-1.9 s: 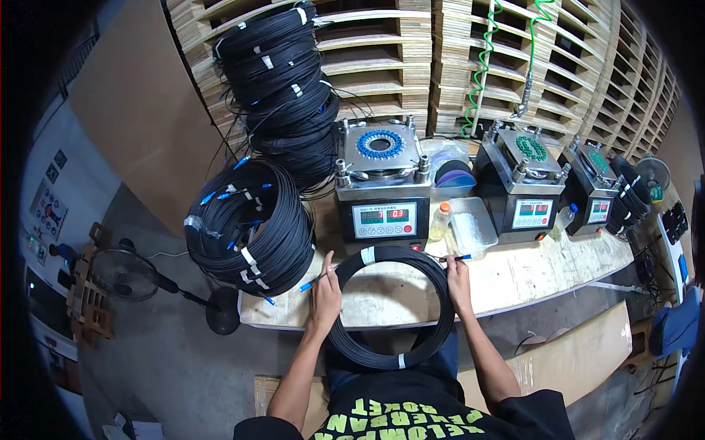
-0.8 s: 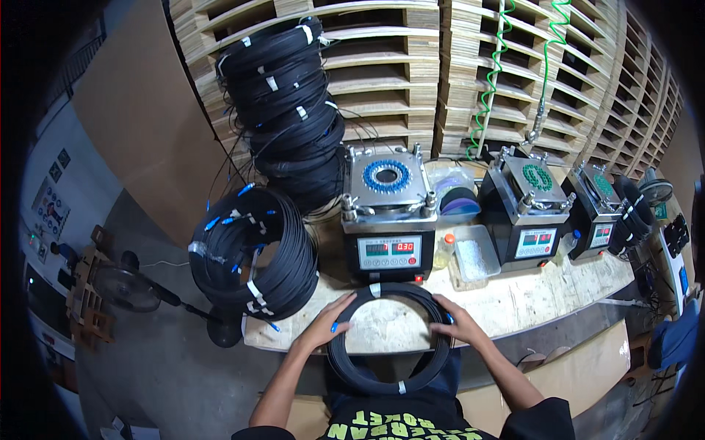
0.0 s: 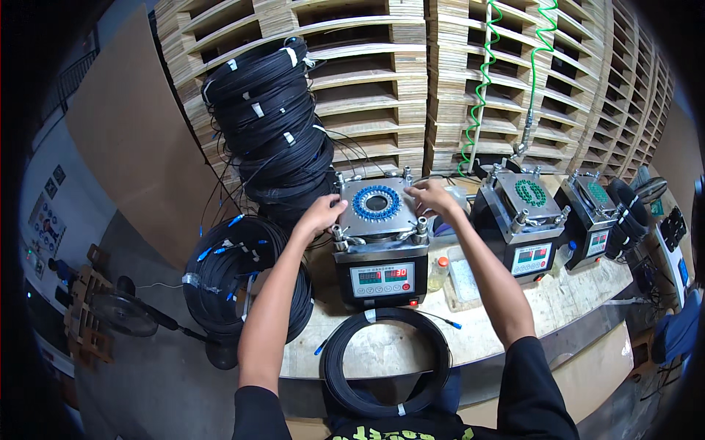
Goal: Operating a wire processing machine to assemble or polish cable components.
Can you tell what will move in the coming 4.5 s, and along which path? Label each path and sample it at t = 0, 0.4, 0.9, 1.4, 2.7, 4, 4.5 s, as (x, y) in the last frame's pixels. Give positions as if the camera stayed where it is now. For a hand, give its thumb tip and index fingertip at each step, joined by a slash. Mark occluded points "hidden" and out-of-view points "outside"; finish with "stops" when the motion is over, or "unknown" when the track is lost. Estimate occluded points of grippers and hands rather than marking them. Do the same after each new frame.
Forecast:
square metal plate with blue ring: (377, 203) (377, 185) (356, 173) (355, 171) (336, 169) (340, 166) (342, 166)
metal spray gun on green coiled hose: (523, 143) (523, 143) (523, 143) (523, 143) (523, 143) (502, 148) (426, 195)
left hand: (347, 203)/(342, 198) (349, 187)/(345, 180) (341, 194)/(339, 180) (345, 197)/(342, 196) (335, 194)/(330, 210) (339, 192)/(334, 205) (332, 196)/(339, 198)
right hand: (404, 189)/(405, 195) (406, 172)/(406, 179) (380, 147)/(379, 155) (366, 143)/(367, 153) (391, 156)/(384, 153) (493, 147)/(492, 141) (407, 194)/(402, 192)

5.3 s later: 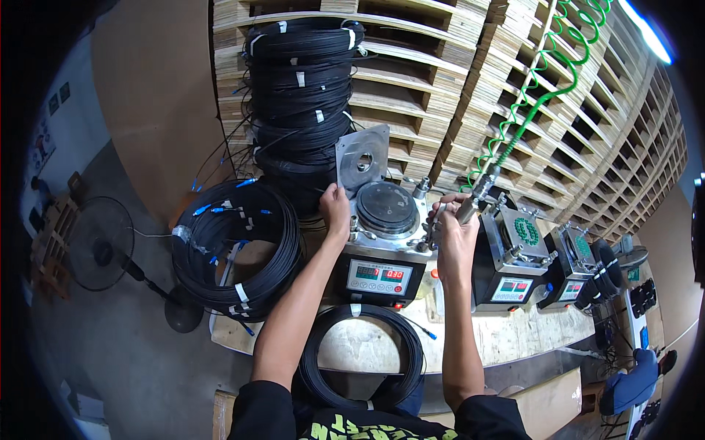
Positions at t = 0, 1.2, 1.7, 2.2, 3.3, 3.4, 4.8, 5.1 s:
metal spray gun on green coiled hose: (459, 214) (410, 209) (437, 188) (478, 212) (516, 256) (518, 256) (482, 232) (511, 230)
dark round polishing pad: (387, 205) (387, 205) (387, 205) (387, 205) (386, 202) (388, 202) (374, 172) (362, 166)
left hand: (340, 187)/(344, 193) (349, 201)/(352, 189) (346, 194)/(346, 192) (339, 183)/(330, 175) (387, 220)/(408, 211) (388, 221)/(409, 211) (363, 187)/(367, 160) (356, 190)/(360, 158)
right hand: (443, 210)/(445, 203) (396, 205)/(400, 199) (430, 179)/(434, 175) (464, 207)/(466, 201) (479, 252)/(481, 246) (479, 252)/(481, 246) (447, 227)/(450, 218) (465, 219)/(471, 208)

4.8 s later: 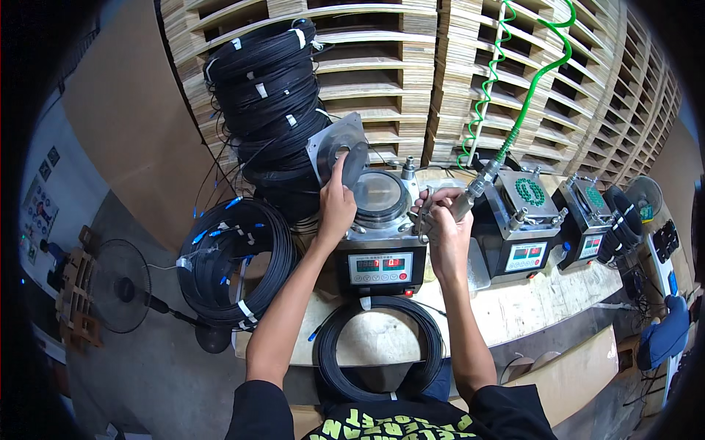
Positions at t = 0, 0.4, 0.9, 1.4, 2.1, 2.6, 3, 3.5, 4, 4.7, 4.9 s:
metal spray gun on green coiled hose: (452, 211) (466, 208) (482, 210) (476, 209) (537, 134) (525, 143) stops
dark round polishing pad: (354, 164) (340, 160) (377, 194) stops
small bottle with orange cap: (438, 265) (438, 265) (438, 265) (438, 265) (438, 265) (438, 265) (438, 265) (453, 232) (407, 192) (379, 165) (396, 175)
left hand: (346, 181)/(344, 153) (341, 185)/(336, 153) (362, 218)/(379, 202) (376, 206)/(380, 195) (310, 175)/(316, 168) (309, 178)/(316, 173) (318, 176)/(320, 176) (322, 181)/(329, 183) (331, 181)/(335, 192) stops
right hand: (435, 207)/(436, 196) (448, 195)/(452, 182) (462, 205)/(465, 193) (461, 207)/(464, 195) (518, 130)/(526, 135) (526, 144)/(525, 135) (455, 255)/(454, 238) (444, 241)/(458, 228) (417, 202)/(410, 177) (393, 175)/(388, 157) (414, 183)/(407, 163)

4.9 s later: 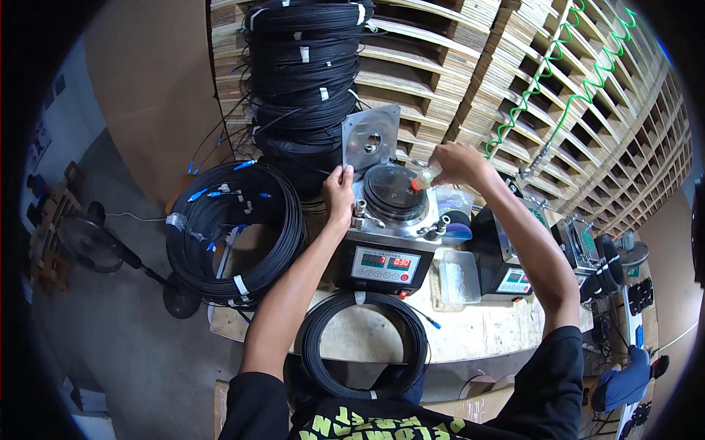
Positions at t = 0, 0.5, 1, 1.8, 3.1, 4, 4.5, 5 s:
square metal plate with blue ring: (371, 140) (370, 140) (371, 139) (370, 137) (407, 174) (403, 189) stops
small bottle with orange cap: (427, 176) (459, 199) (441, 271) (436, 274) stops
left hand: (353, 166)/(352, 177) (348, 166)/(353, 173) (343, 163)/(345, 172) (349, 171)/(352, 171) (373, 172)/(365, 154) (369, 187)/(363, 173) (333, 247)/(334, 234) (308, 302)/(306, 294)
right hand: (438, 188)/(434, 167) (458, 207)/(461, 190) (430, 277)/(445, 257) (423, 140)/(417, 136) (434, 187)/(437, 169) (426, 200)/(431, 189) (443, 255)/(444, 252) (433, 323)/(440, 316)

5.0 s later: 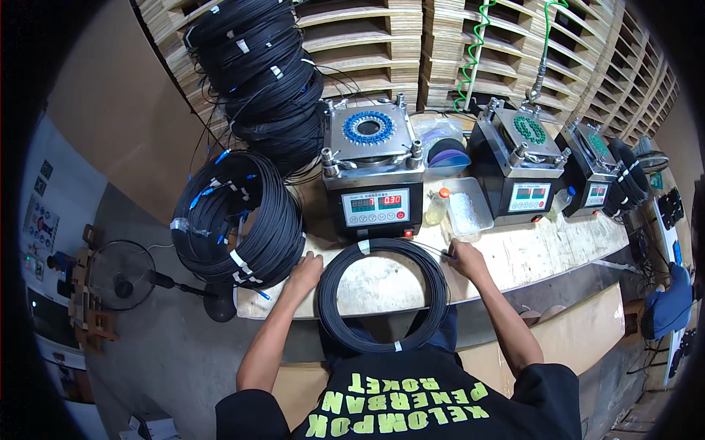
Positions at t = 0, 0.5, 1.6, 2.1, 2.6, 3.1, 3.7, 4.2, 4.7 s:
left hand: (321, 268)/(318, 261) (338, 247)/(346, 245) (381, 252)/(384, 243) (396, 248)/(397, 243) (394, 249)/(397, 242) (396, 247)/(400, 242) (394, 243)/(398, 241) (390, 249)/(395, 247) (391, 250)/(395, 248)
right hand: (450, 260)/(455, 252) (412, 236)/(409, 227) (396, 248)/(392, 241) (401, 246)/(397, 239) (402, 246)/(399, 238) (403, 245)/(400, 239) (458, 219)/(458, 207) (460, 222)/(453, 217) (463, 218)/(458, 209)

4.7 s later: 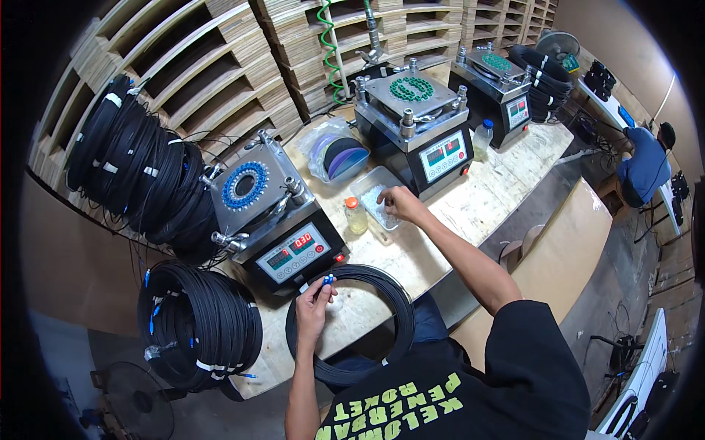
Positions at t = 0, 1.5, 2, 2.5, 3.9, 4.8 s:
right hand: (389, 208)/(379, 203) (336, 269)/(331, 264) (337, 270)/(331, 265) (339, 270)/(325, 268) (389, 215)/(385, 212) (363, 215)/(362, 211)

